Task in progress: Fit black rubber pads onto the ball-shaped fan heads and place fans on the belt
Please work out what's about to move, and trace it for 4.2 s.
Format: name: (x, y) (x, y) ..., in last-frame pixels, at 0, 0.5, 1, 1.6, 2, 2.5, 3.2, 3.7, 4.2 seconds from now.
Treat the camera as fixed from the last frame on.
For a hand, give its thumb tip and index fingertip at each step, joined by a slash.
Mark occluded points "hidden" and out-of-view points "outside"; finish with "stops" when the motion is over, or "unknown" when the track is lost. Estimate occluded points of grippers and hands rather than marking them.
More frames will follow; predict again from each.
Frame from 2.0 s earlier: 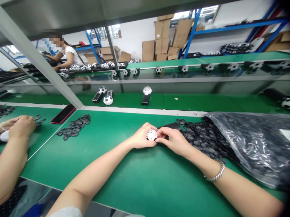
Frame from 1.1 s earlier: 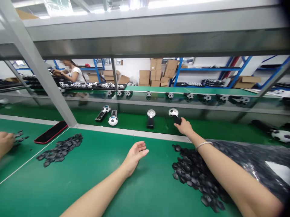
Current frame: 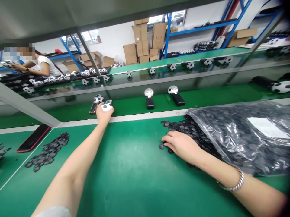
soccer-ball fan with black handle: (107, 107) (114, 150) (132, 157) (138, 156) (140, 156) (144, 154) (148, 151) (148, 154) (130, 163)
small black rubber pad: hidden hidden (161, 139) (152, 137) (154, 138) (153, 138) (146, 148) (151, 145) (148, 148)
left hand: (113, 109)/(104, 103) (131, 129)/(125, 118) (145, 152)/(140, 129) (146, 153)/(143, 133) (146, 153)/(142, 133) (147, 150)/(143, 133) (146, 148)/(142, 133) (147, 149)/(144, 132) (148, 151)/(144, 133)
right hand: (166, 142)/(163, 143) (165, 141)/(164, 143) (163, 138)/(162, 140) (155, 138)/(152, 138) (155, 138)/(153, 138) (154, 140)/(152, 141) (147, 151)/(147, 150) (151, 144)/(150, 145) (150, 149)/(150, 150)

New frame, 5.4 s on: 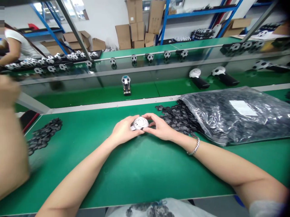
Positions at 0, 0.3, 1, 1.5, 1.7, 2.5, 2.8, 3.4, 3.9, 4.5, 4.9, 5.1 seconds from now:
soccer-ball fan with black handle: (136, 125) (137, 125) (130, 123) (130, 124) (131, 124) (133, 125) (130, 125) (130, 124) (131, 124) (138, 123) stops
small black rubber pad: (142, 128) (142, 129) (132, 129) (132, 129) (132, 129) (135, 131) (134, 130) (133, 130) (133, 132) hidden hidden hidden
small black rubber pad: hidden hidden (152, 128) (148, 128) (146, 128) (146, 128) (144, 129) (142, 130) (142, 132) (135, 134) stops
small black rubber pad: hidden hidden hidden hidden hidden hidden hidden hidden hidden (151, 125) (146, 130) (144, 133)
left hand: (143, 131)/(140, 117) (143, 132)/(140, 117) (127, 126)/(140, 117) (130, 132)/(141, 116) (131, 132)/(141, 117) (142, 138)/(143, 118) (141, 137)/(142, 117) (145, 135)/(142, 118) (144, 136)/(143, 119) (141, 138)/(147, 124) stops
right hand: (144, 129)/(142, 118) (144, 129)/(142, 119) (154, 131)/(152, 128) (149, 129)/(146, 128) (148, 129)/(144, 130) (146, 128)/(146, 127) (146, 128)/(144, 129) (144, 130)/(143, 128) (151, 127)/(151, 122) (156, 124)/(150, 126) (148, 131)/(146, 132) (147, 133)/(144, 134)

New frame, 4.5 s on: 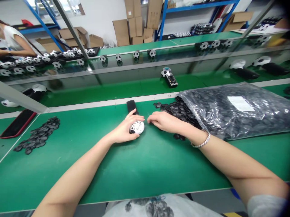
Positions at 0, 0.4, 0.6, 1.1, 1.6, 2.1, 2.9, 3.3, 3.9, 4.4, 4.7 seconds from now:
soccer-ball fan with black handle: (135, 120) (135, 120) (134, 120) (135, 119) (135, 119) (135, 118) (136, 118) (140, 117) stops
small black rubber pad: (149, 122) (144, 127) (142, 130) (142, 128) (141, 129) (141, 128) (137, 130) (129, 127) stops
left hand: (139, 135)/(145, 121) (138, 135)/(144, 122) (137, 135)/(144, 121) (138, 134)/(145, 121) (144, 132)/(145, 120) (141, 131)/(144, 118) (138, 133)/(141, 120) (133, 131)/(138, 117) (132, 131)/(139, 118) (139, 132)/(140, 119) (140, 130)/(141, 119)
right hand: (154, 121)/(148, 123) (146, 128)/(143, 129) (144, 130)/(142, 131) (145, 128)/(140, 130) (142, 129)/(142, 126) (141, 128)/(143, 124) (158, 114)/(159, 114) (163, 114)/(160, 115) (141, 129)/(139, 130) (139, 125)/(140, 127) (138, 126)/(140, 127)

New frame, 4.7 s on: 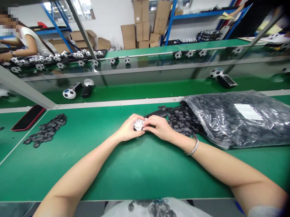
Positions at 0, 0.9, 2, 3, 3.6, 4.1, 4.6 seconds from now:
soccer-ball fan with black handle: (146, 121) (136, 125) (137, 122) (136, 96) (161, 74) (189, 81) (189, 81)
soccer-ball fan with black handle: (72, 91) (72, 91) (72, 91) (72, 91) (104, 86) (113, 104) (138, 126)
left hand: (144, 132)/(146, 121) (144, 133)/(146, 122) (144, 132)/(145, 121) (121, 98)/(121, 98) (109, 90)/(101, 87) (123, 98)/(117, 92) (143, 132)/(142, 116)
right hand: (143, 128)/(144, 129) (142, 129)/(146, 127) (142, 128)/(145, 127) (147, 106)/(147, 102) (159, 88)/(161, 87) (160, 129)/(157, 128) (157, 122)/(155, 122)

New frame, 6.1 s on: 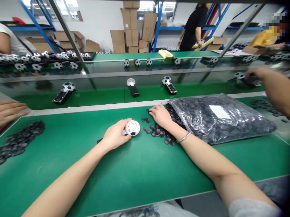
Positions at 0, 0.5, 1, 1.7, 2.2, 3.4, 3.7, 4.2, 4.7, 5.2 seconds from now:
soccer-ball fan with black handle: (127, 130) (123, 128) stops
small black rubber pad: (133, 133) (126, 134) stops
small black rubber pad: hidden (151, 121) (138, 131) (136, 133) (133, 134) (134, 137) (138, 136) (138, 131) (134, 134) (134, 134)
left hand: (129, 135)/(132, 120) (121, 132)/(134, 121) (134, 140)/(135, 120) (137, 136)/(134, 122) (135, 138)/(136, 122) (135, 139)/(134, 121) (136, 139)/(134, 121) (136, 139)/(134, 121) (136, 138)/(135, 122) (137, 140)/(135, 122)
right hand: (149, 112)/(148, 111) (151, 122)/(152, 122) (140, 131)/(139, 131) (136, 133)/(137, 128) (134, 135)/(134, 125) (137, 137)/(133, 139) (142, 138)/(139, 141) (139, 131)/(136, 132) (134, 134)/(137, 134) (139, 124)/(139, 122)

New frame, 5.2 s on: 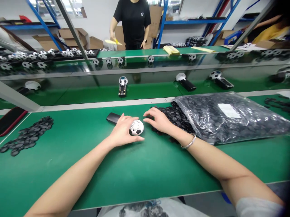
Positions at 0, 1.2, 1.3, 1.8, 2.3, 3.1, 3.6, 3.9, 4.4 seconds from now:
soccer-ball fan with black handle: (129, 124) (135, 121) (135, 121) (134, 120) (135, 121) (136, 119) (139, 123) (140, 123) (141, 125)
small black rubber pad: (139, 131) (130, 131) (131, 131) (130, 131) hidden hidden hidden hidden hidden
small black rubber pad: hidden (143, 127) (142, 128) (139, 130) (138, 131) (130, 129) (128, 130) (128, 130) (131, 131)
left hand: (142, 137)/(139, 119) (137, 137)/(141, 121) (139, 137)/(141, 121) (140, 134)/(141, 121) (140, 134)/(142, 124) (136, 132)/(137, 119) (134, 135)/(138, 120) (135, 135)/(138, 121) (138, 134)/(140, 124)
right hand: (144, 121)/(144, 119) (145, 127)/(144, 128) (144, 128)/(144, 129) (139, 130)/(142, 129) (136, 131)/(142, 128) (149, 119)/(146, 119) (142, 127)/(140, 127) (141, 128)/(138, 131) (137, 131)/(139, 126)

